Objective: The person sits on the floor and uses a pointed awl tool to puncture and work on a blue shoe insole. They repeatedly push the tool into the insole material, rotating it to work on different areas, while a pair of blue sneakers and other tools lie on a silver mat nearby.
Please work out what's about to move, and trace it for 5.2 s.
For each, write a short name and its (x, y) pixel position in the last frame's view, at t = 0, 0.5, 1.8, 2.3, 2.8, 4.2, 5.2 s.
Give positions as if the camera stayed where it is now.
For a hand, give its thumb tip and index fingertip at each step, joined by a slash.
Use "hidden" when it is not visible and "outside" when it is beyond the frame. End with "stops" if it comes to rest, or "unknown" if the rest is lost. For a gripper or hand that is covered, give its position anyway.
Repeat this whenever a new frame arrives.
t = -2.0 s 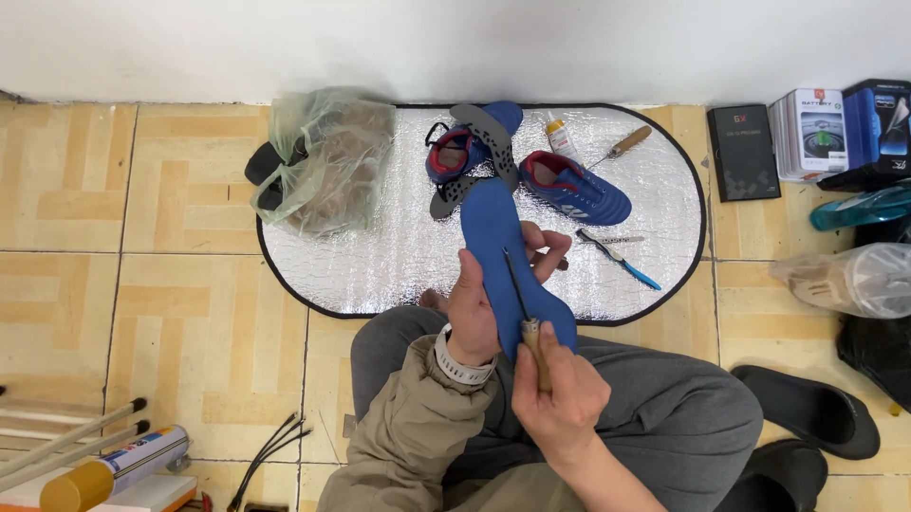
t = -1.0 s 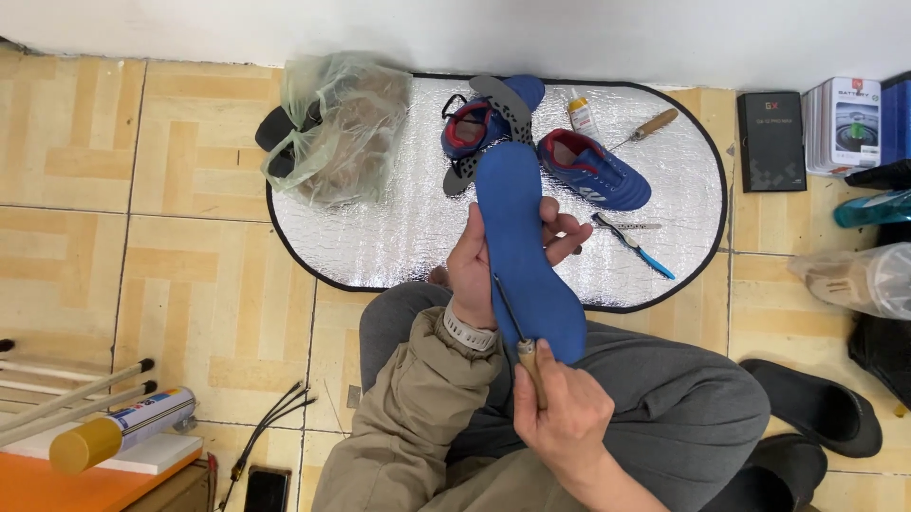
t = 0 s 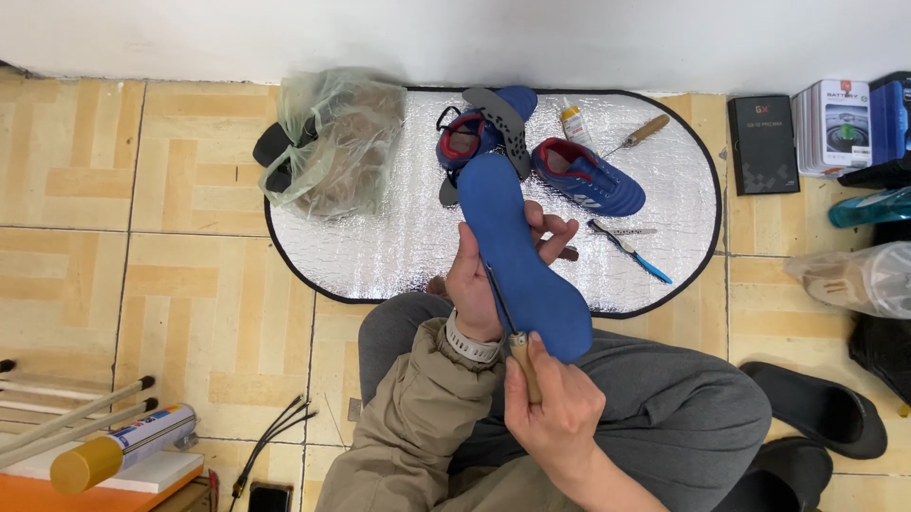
blue shoe insole: (518, 262) (512, 261) (511, 259) (515, 265) (532, 264) (525, 276) (522, 282)
wooden-handled awl: (517, 338) (516, 354) (512, 326) (518, 329) (530, 309) (529, 334) (529, 325)
left hand: (459, 220)/(528, 211) (456, 221)/(524, 214) (455, 220)/(525, 208) (462, 224)/(533, 213) (490, 241)/(553, 230) (481, 244)/(538, 219) (470, 240)/(509, 200)
right hand: (518, 365)/(535, 340) (517, 375)/(534, 350) (514, 345)/(530, 320) (522, 342)/(537, 318) (530, 328)/(548, 306) (528, 352)/(548, 329) (529, 343)/(547, 322)

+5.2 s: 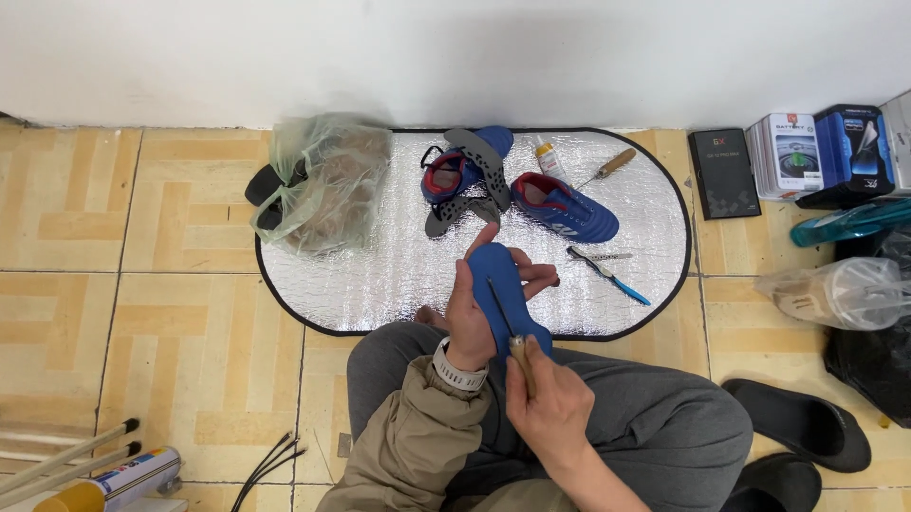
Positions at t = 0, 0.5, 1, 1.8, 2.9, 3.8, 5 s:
wooden-handled awl: (515, 341) (509, 338) (511, 330) (499, 348) (502, 339) (504, 341) (497, 353)
left hand: (457, 262)/(492, 225) (460, 265)/(497, 225) (459, 268)/(499, 226) (454, 271)/(491, 226) (457, 276)/(491, 225) stops
right hand: (516, 359)/(531, 338) (509, 355)/(525, 333) (508, 350)/(526, 329) (497, 365)/(517, 344) (500, 357)/(519, 337) (503, 356)/(523, 338) (495, 367)/(515, 347)

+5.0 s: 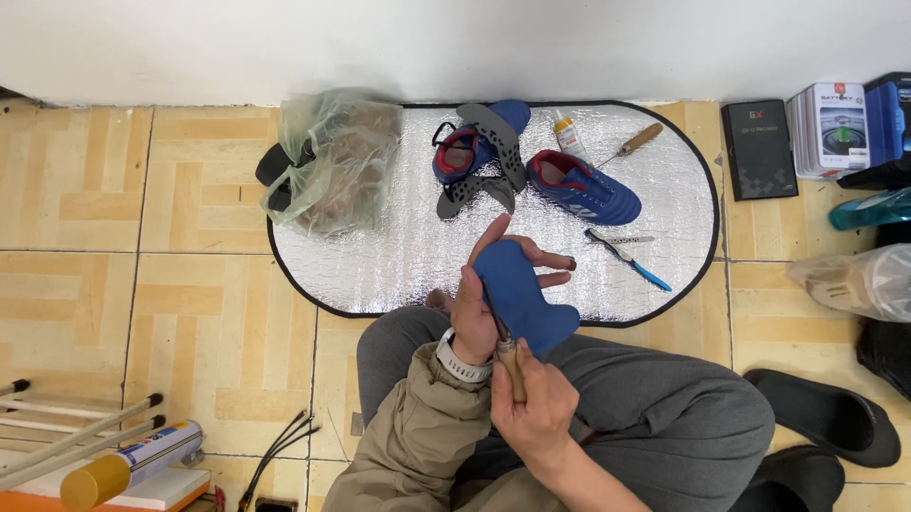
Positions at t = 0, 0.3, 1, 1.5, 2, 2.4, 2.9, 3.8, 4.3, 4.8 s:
wooden-handled awl: (505, 346) (503, 345) (505, 342) (501, 343) (510, 331) (497, 342) (511, 329) (523, 328) (514, 341) (522, 318)
right hand: (503, 360)/(524, 340) (500, 363)/(520, 344) (501, 358)/(521, 344) (499, 361)/(522, 339) (503, 354)/(526, 333) (496, 362)/(517, 339) (504, 352)/(525, 332) (517, 344)/(539, 326) (511, 354)/(532, 338) (515, 342)/(537, 323)

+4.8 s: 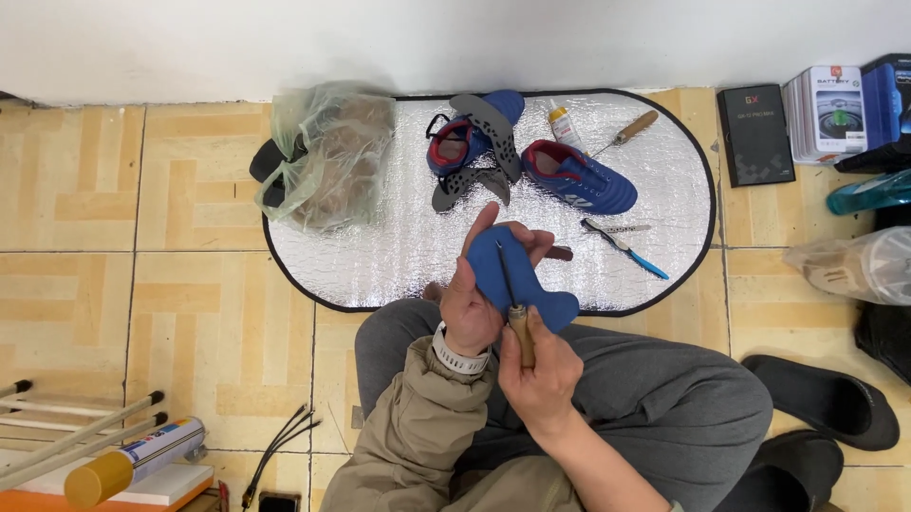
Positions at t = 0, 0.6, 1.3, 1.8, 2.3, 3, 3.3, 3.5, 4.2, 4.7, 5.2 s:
blue shoe insole: (512, 277) (510, 281) (509, 280) (498, 287) (501, 294) (508, 290) (503, 283) (497, 280) (513, 280) (500, 273) (513, 276)
wooden-handled awl: (517, 310) (519, 316) (522, 308) (528, 328) (530, 335) (535, 322) (532, 333) (530, 333) (539, 297) (525, 318) (536, 299)
left hand: (462, 262)/(493, 207) (463, 261)/(493, 209) (462, 256)/(493, 207) (460, 253)/(493, 208) (462, 244)/(492, 207) (472, 248)/(504, 211) (468, 244)/(494, 206) (458, 240)/(486, 203) (477, 244)/(545, 253) (463, 245)/(529, 250) (476, 249)/(539, 259)
right hand: (511, 334)/(532, 314) (513, 334)/(533, 316) (517, 329)/(538, 311) (526, 339)/(544, 323) (530, 353)/(548, 335) (534, 341)/(552, 321) (534, 349)/(548, 329) (533, 348)/(548, 329) (532, 315)/(550, 301) (526, 328)/(544, 308) (531, 318)/(551, 301)

